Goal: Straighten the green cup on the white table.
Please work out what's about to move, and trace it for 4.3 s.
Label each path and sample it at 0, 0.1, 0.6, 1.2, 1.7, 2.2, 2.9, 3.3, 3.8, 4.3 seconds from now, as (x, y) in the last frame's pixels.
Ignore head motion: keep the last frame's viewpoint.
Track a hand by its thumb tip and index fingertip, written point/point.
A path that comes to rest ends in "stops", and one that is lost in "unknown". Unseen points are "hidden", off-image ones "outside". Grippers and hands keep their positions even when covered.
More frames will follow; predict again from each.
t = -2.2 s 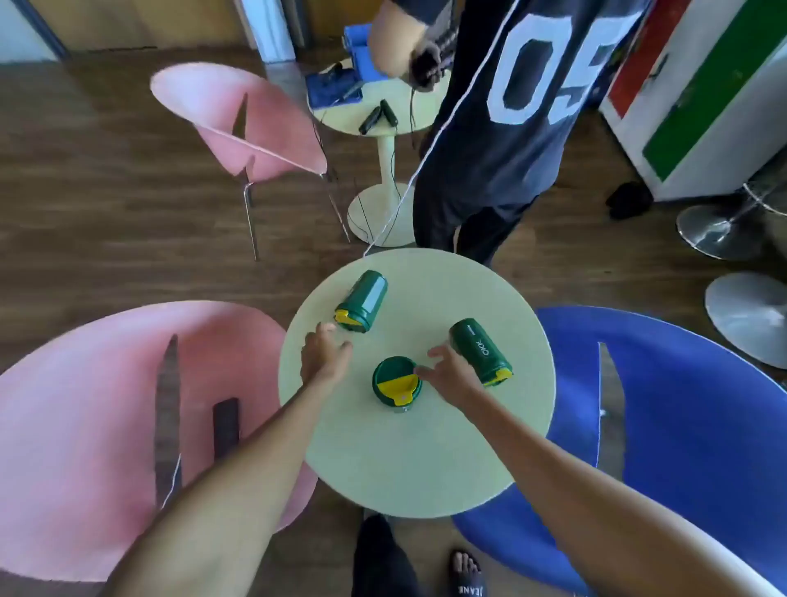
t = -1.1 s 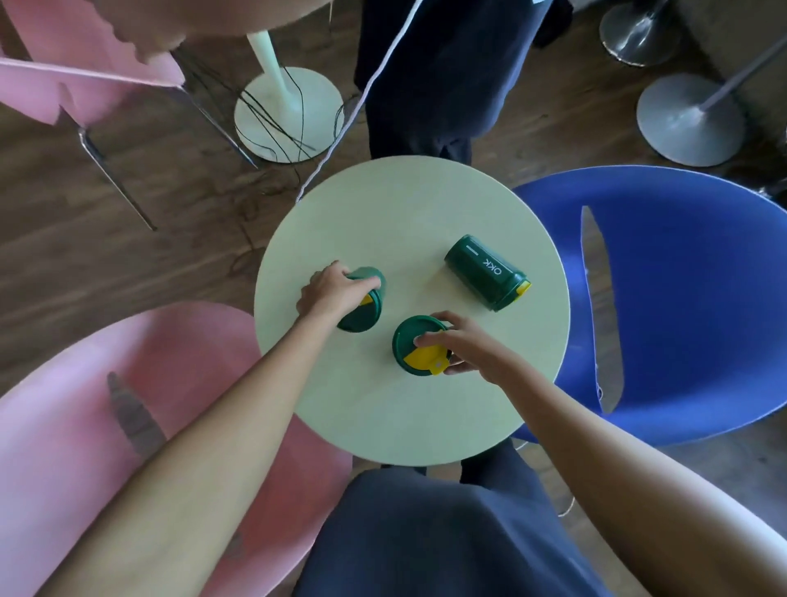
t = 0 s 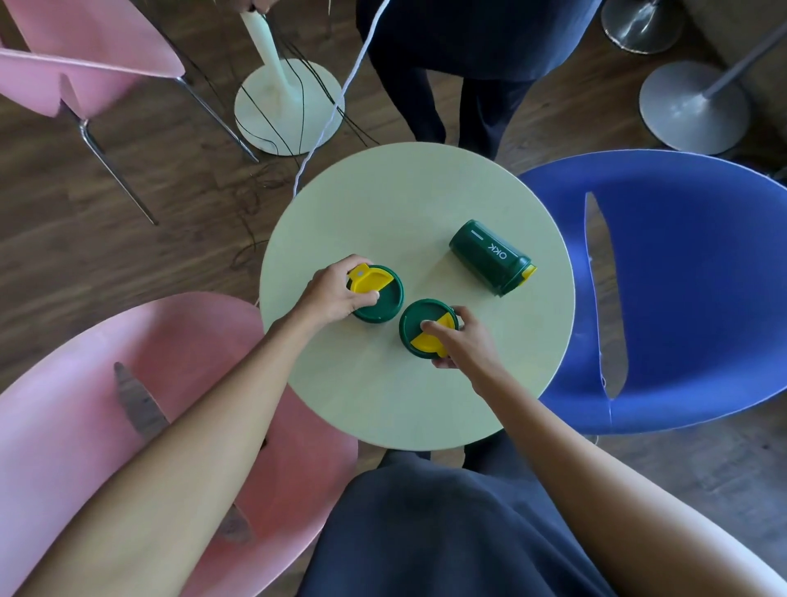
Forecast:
green cup with yellow lid flap: (375, 293) (378, 295) (389, 283) (394, 263) stops
green cup with yellow lid flap: (429, 329) (429, 329) (438, 317) (444, 299) stops
green cup with yellow lid flap: (492, 257) (492, 257) (492, 257) (492, 257) (486, 251) (463, 228) (447, 236) stops
left hand: (378, 296)/(371, 269) (381, 298)/(374, 271) (390, 285)/(385, 259) (396, 265)/(390, 240) stops
right hand: (422, 322)/(441, 311) (422, 322)/(441, 312) (435, 311)/(454, 305) (444, 290)/(465, 287) (490, 291)/(512, 251) (456, 237)/(477, 198) (439, 222)/(441, 204) (447, 219)/(434, 209) stops

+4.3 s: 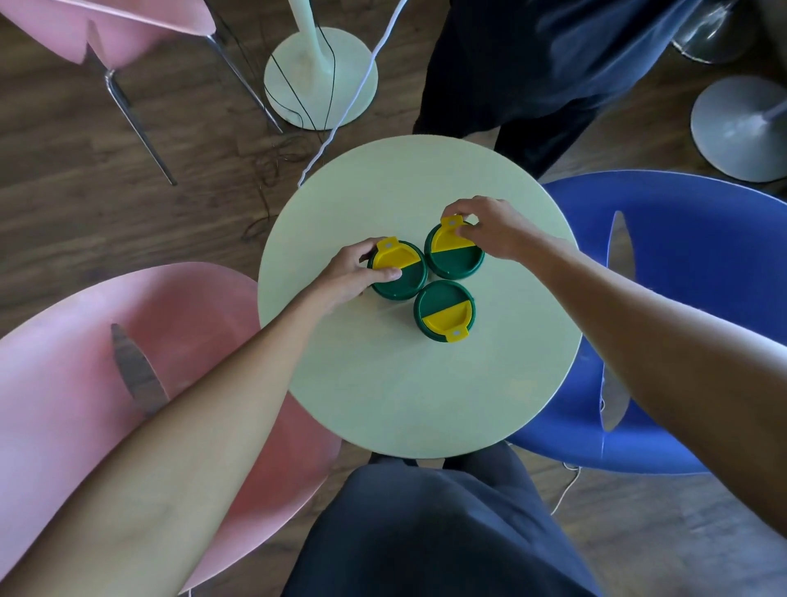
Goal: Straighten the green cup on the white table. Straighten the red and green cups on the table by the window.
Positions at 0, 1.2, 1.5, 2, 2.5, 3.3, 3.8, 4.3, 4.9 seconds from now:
left hand: (400, 271)/(396, 242) (599, 237)/(602, 239) outside outside outside outside unknown
right hand: (460, 226)/(444, 213) (683, 274)/(668, 260) outside outside outside outside outside outside outside

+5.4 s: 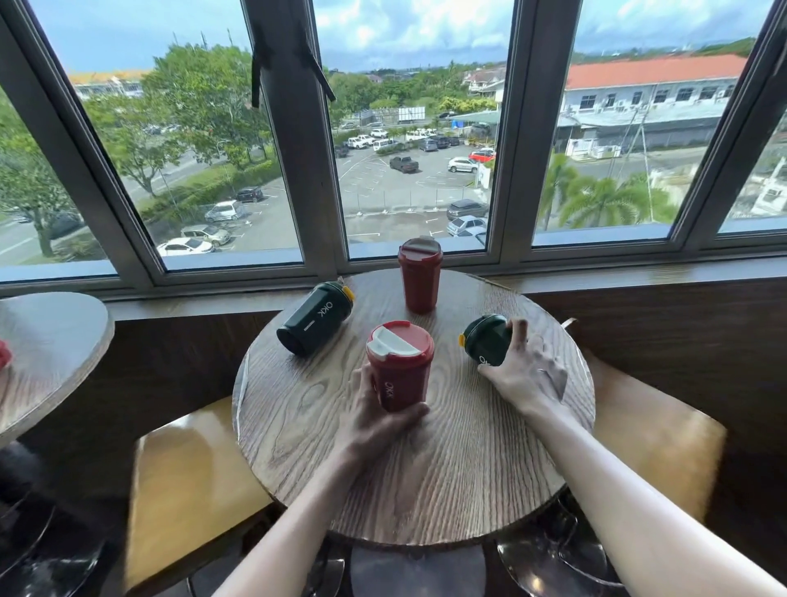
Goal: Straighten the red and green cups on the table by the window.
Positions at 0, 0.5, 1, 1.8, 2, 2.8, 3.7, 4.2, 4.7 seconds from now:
red cup with white lid flap: (400, 367) (416, 362) (422, 362) (436, 351) (440, 350) stops
green cup with yellow lid flap: (492, 342) (482, 329) (460, 320) (453, 297) (446, 296) (435, 301) stops
green cup with yellow lid flap: (315, 318) (315, 318) (315, 318) (315, 318) (315, 318) (315, 318) (314, 315) (325, 313) (347, 309)
left hand: (427, 411)/(390, 366) (448, 405)/(398, 360) (441, 404)/(411, 368) (453, 392)/(424, 355) (457, 390)/(427, 353) (455, 388)/(430, 358) (338, 316)/(337, 302) (344, 316)/(308, 297) (361, 318)/(339, 301)
right hand: (479, 364)/(513, 332) (463, 350)/(499, 310) (436, 336)/(471, 290) (428, 301)/(433, 274) (411, 286)/(436, 277) (388, 282)/(440, 275) (412, 256)/(440, 245) (396, 268)/(407, 236) (402, 267)/(416, 241)

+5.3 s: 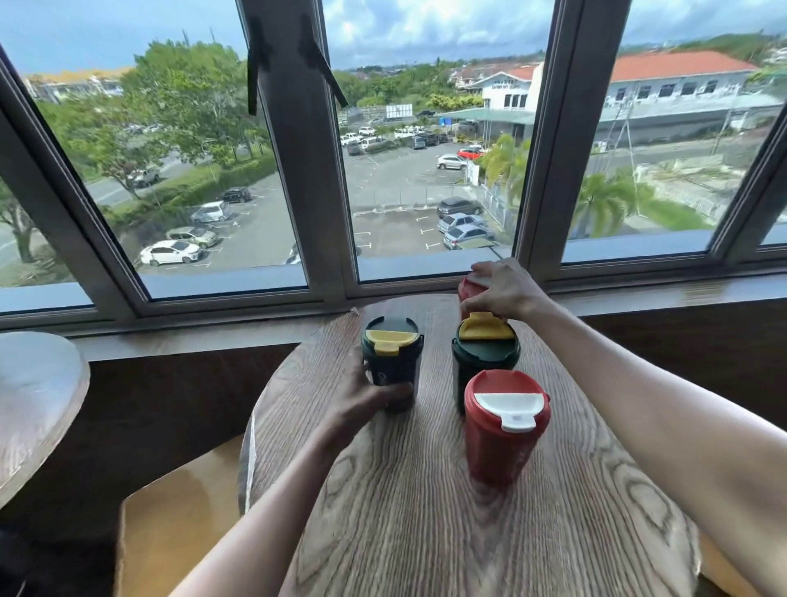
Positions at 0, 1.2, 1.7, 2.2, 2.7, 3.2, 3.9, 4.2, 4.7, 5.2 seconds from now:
green cup with yellow lid flap: (392, 362) (409, 358) (413, 357) (417, 358) stops
red cup with white lid flap: (477, 299) (480, 304) (481, 305) (481, 304) (461, 306) (467, 302) (449, 295) (379, 282) (350, 395) (375, 418)
left hand: (412, 392)/(382, 350) (426, 399)/(397, 349) (429, 399)/(407, 354) (417, 401)/(417, 359) (377, 306)/(389, 295) (460, 298)/(477, 271) (447, 283)/(462, 261) (382, 263)/(375, 246) (350, 355)/(340, 348) (379, 407)/(368, 376)
right hand: (457, 312)/(473, 272) (480, 293)/(486, 273) (481, 294)/(482, 290) (476, 289)/(484, 291) (454, 289)/(466, 281) (473, 317)/(480, 320) (483, 348)/(468, 337) (482, 348)/(469, 335) (404, 334)/(403, 313) (405, 337)/(400, 313)

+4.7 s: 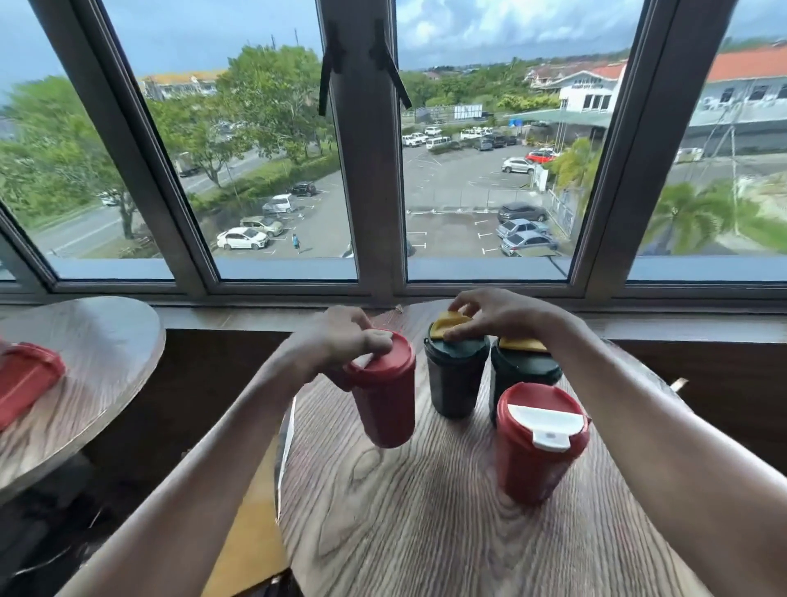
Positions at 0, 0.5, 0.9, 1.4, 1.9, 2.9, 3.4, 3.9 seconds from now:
green cup with yellow lid flap: (456, 364) (455, 365) (454, 360) (453, 351) stops
red cup with white lid flap: (382, 388) (404, 413) (414, 413) (442, 413) (447, 415) (447, 421) stops
left hand: (387, 350)/(378, 342) (409, 403)/(402, 372) (426, 463)/(405, 396) (485, 456)/(421, 410) (481, 469)/(432, 420) (414, 331)/(456, 349) unknown
right hand: (443, 335)/(444, 315) (443, 338)/(441, 315) (448, 338)/(442, 312) (446, 338)/(441, 313) (482, 316)/(478, 301) (561, 352)/(512, 355) unknown

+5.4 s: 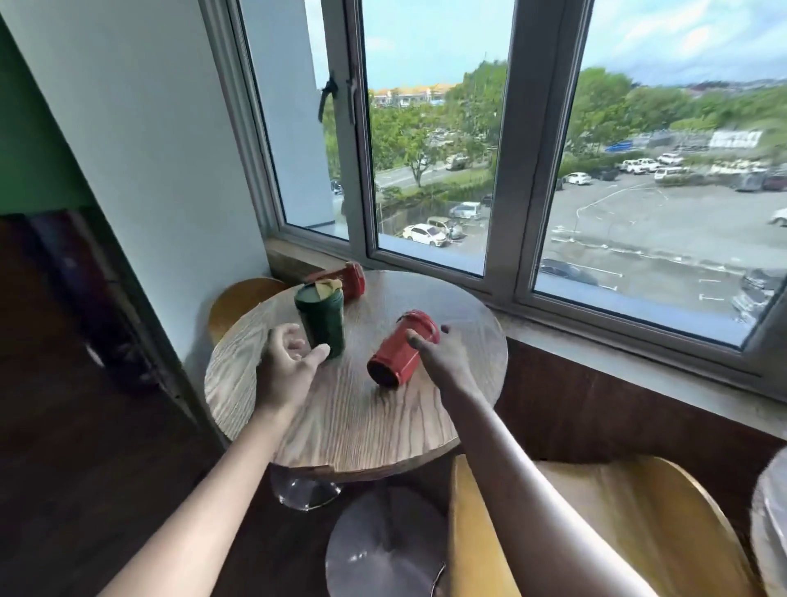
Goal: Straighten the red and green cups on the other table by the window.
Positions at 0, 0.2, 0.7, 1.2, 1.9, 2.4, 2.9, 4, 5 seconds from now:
red cup with white lid flap: (402, 350) (395, 343) (368, 336) (337, 332) (325, 327) (330, 318) (339, 312) (337, 312) (331, 307)
green cup with yellow lid flap: (322, 319) (319, 313) (321, 312) (321, 308) (349, 293) (365, 284) (357, 282) (334, 270) (334, 270)
red cup with white lid flap: (343, 282) (343, 282) (343, 282) (343, 282) (343, 282) (343, 282) (343, 282) (336, 286) (335, 311)
left hand: (331, 345)/(304, 330) (330, 337)/(293, 309) (326, 347)/(327, 328) (317, 349)/(331, 316) (350, 332)/(360, 307) (368, 328)/(375, 302) (356, 329)/(376, 306) (336, 290)/(333, 275) (319, 336)/(323, 307)
right hand: (401, 330)/(430, 329) (384, 314)/(436, 323) (354, 329)/(384, 340) (319, 350)/(372, 346) (313, 353)/(348, 331) (315, 353)/(350, 319) (327, 342)/(356, 321) (321, 338)/(358, 324) (327, 340)/(354, 318)

